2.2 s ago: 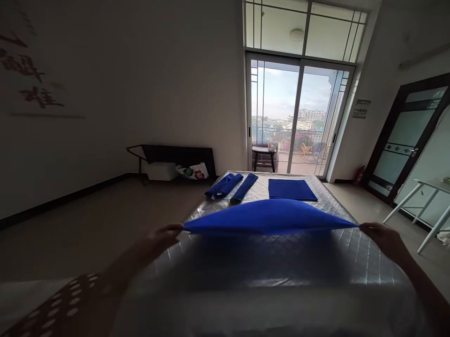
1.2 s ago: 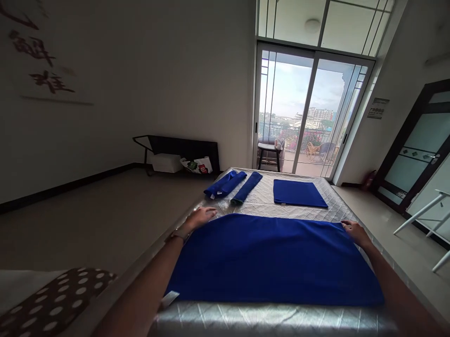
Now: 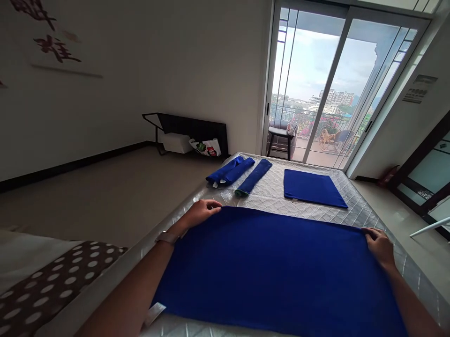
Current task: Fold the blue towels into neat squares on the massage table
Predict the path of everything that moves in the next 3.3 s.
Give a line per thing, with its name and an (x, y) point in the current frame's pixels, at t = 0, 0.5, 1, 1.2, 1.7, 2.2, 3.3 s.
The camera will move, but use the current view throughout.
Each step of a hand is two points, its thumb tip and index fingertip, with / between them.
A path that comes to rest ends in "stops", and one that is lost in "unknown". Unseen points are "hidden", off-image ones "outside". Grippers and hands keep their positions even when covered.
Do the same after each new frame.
left hand: (223, 208)/(222, 210) (219, 200)/(223, 198) (224, 210)/(227, 202) (220, 207)/(224, 202) (212, 200)/(214, 201) (218, 202)/(224, 201) (231, 213)/(231, 202)
right hand: (364, 230)/(358, 228) (364, 230)/(358, 229) (365, 230)/(360, 229) (365, 231)/(360, 229) (357, 229)/(354, 228) (351, 225)/(348, 223) (346, 232)/(351, 224)

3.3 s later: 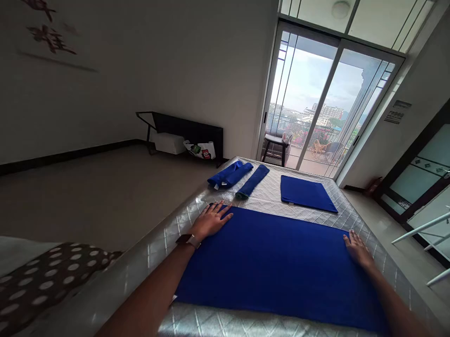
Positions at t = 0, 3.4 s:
right hand: (336, 234)/(340, 227) (338, 256)/(342, 250)

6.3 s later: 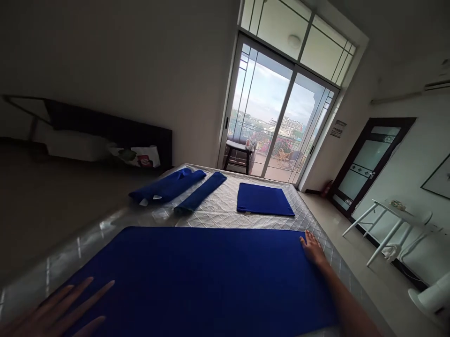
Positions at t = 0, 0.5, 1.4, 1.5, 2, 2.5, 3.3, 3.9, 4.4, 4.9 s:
blue towel with white tag: (200, 274) (200, 274) (200, 274) (200, 274) (200, 274) (200, 274) (219, 277) (201, 286) (197, 282) (169, 297)
right hand: (302, 237)/(306, 230) (301, 237)/(306, 229) (225, 240)/(231, 226) (226, 241)/(233, 228) (303, 235)/(305, 227) (303, 230)/(300, 226) (300, 230)/(300, 231) (295, 225)/(295, 229) unknown

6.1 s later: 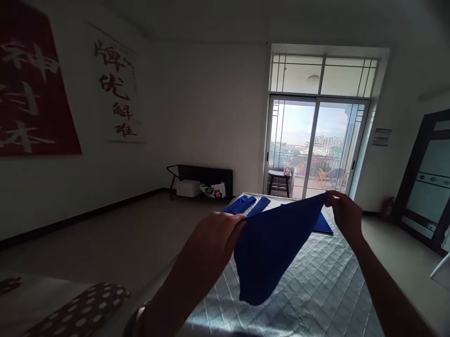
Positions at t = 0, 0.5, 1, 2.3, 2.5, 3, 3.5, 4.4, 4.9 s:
blue towel with white tag: (273, 245) (310, 267) (265, 280) (256, 325) (271, 291) (273, 248) (274, 264) (273, 275) (272, 274)
left hand: (245, 227)/(247, 223) (278, 249)/(287, 248) (220, 296)/(222, 300) (218, 230)/(218, 230) (237, 214)/(237, 213) (237, 248)/(235, 254) (232, 282)/(231, 284) (216, 299)/(220, 301) (305, 300)/(301, 279)
right hand: (327, 195)/(323, 192) (305, 193)/(301, 196) unknown

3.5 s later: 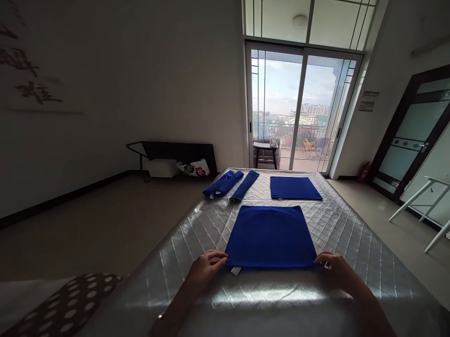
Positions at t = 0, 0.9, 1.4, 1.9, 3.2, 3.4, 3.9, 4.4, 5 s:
blue towel with white tag: (271, 235) (270, 244) stops
left hand: (229, 256)/(229, 257) (214, 272)/(219, 272) (301, 258)/(296, 242) (239, 261)/(232, 244) (249, 236)/(240, 225) (243, 237)/(235, 226) (248, 233)/(236, 224) (289, 221)/(285, 213) (249, 216)/(241, 210)
right hand: (318, 266)/(312, 267) (313, 264)/(317, 280) (300, 259)/(298, 243) (299, 258)/(300, 242) (294, 244)/(298, 232) (292, 230)/(294, 221) (288, 217)/(293, 210) stops

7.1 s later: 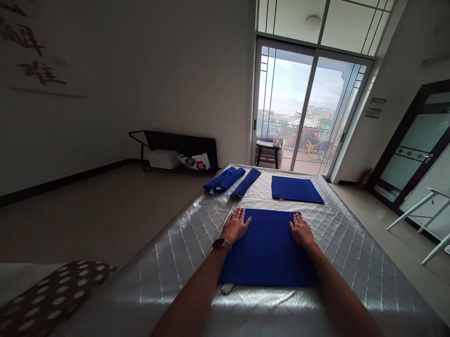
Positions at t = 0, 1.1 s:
left hand: (250, 218)/(244, 209) (268, 222)/(266, 213)

